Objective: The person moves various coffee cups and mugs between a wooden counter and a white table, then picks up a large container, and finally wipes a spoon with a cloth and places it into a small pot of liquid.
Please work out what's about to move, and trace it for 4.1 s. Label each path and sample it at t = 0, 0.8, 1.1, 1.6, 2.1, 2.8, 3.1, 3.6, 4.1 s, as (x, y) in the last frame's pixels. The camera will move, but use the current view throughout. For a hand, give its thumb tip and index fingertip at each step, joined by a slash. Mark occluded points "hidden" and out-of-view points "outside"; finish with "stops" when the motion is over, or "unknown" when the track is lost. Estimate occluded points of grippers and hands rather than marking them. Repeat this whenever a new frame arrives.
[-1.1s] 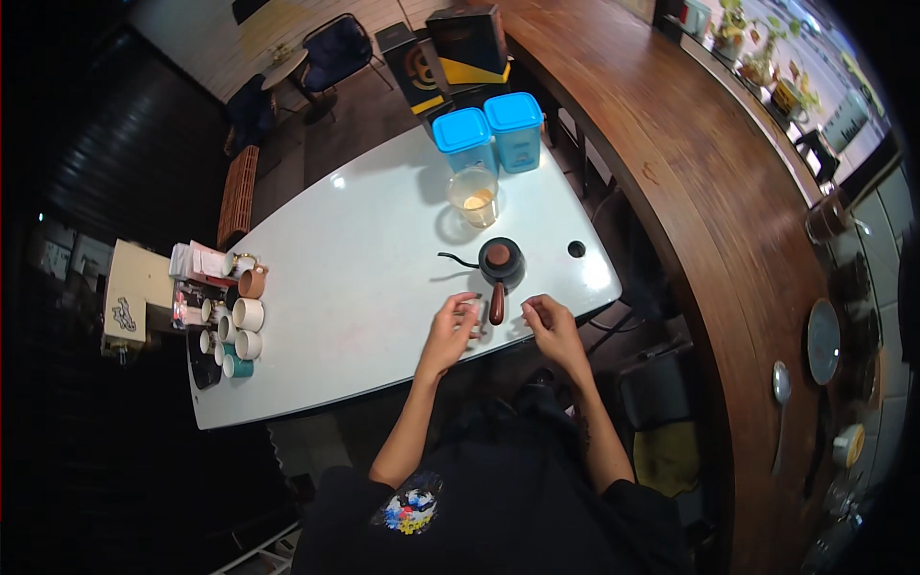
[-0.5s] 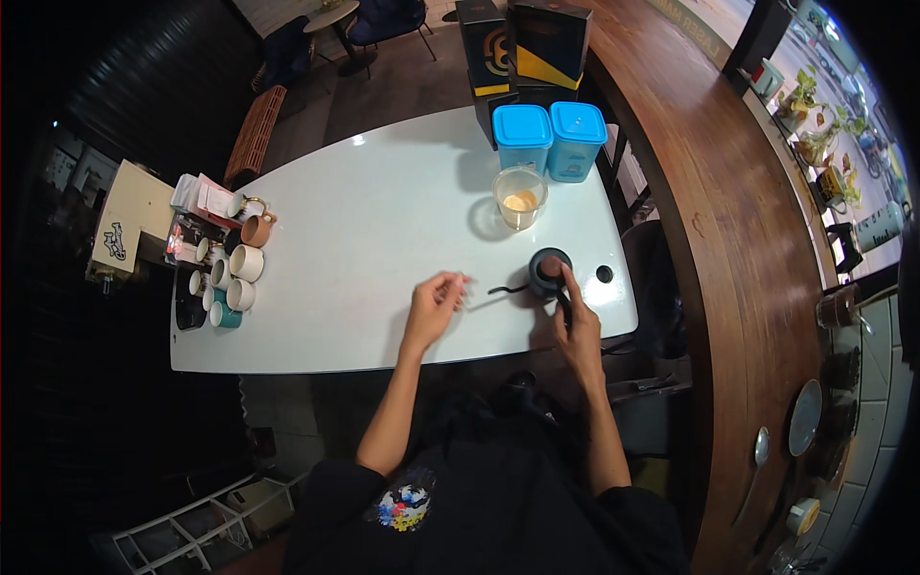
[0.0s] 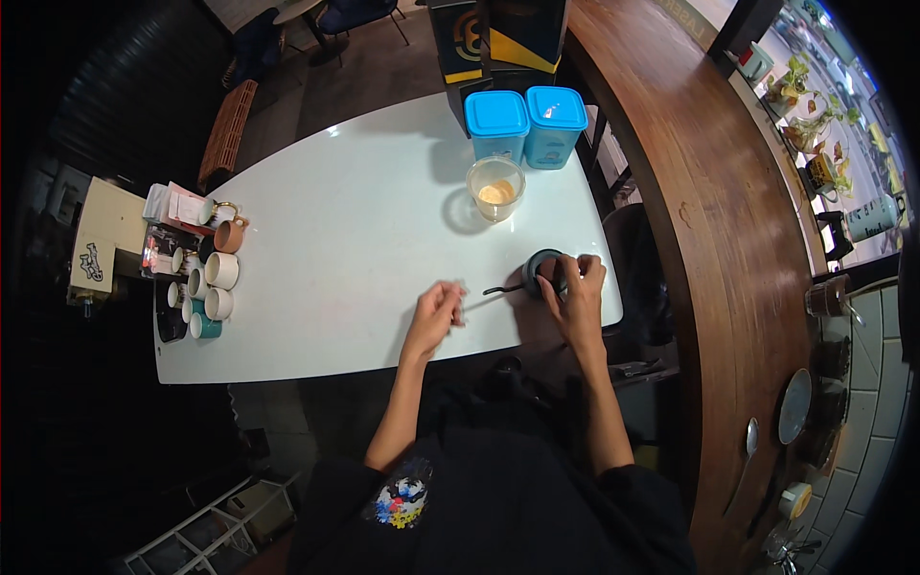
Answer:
black gooseneck kettle: (543, 276) (546, 282) (565, 310) (536, 564) outside outside stops
black kettle lid with wooden knob: (549, 269) (585, 287) stops
left hand: (458, 287)/(465, 295) (552, 330)/(564, 325) (542, 359)/(551, 359) (477, 491)/(457, 483) outside outside outside outside outside
right hand: (544, 279)/(562, 258) (581, 298)/(596, 283) (543, 344)/(532, 349) (508, 553)/(502, 544) outside outside outside outside outside

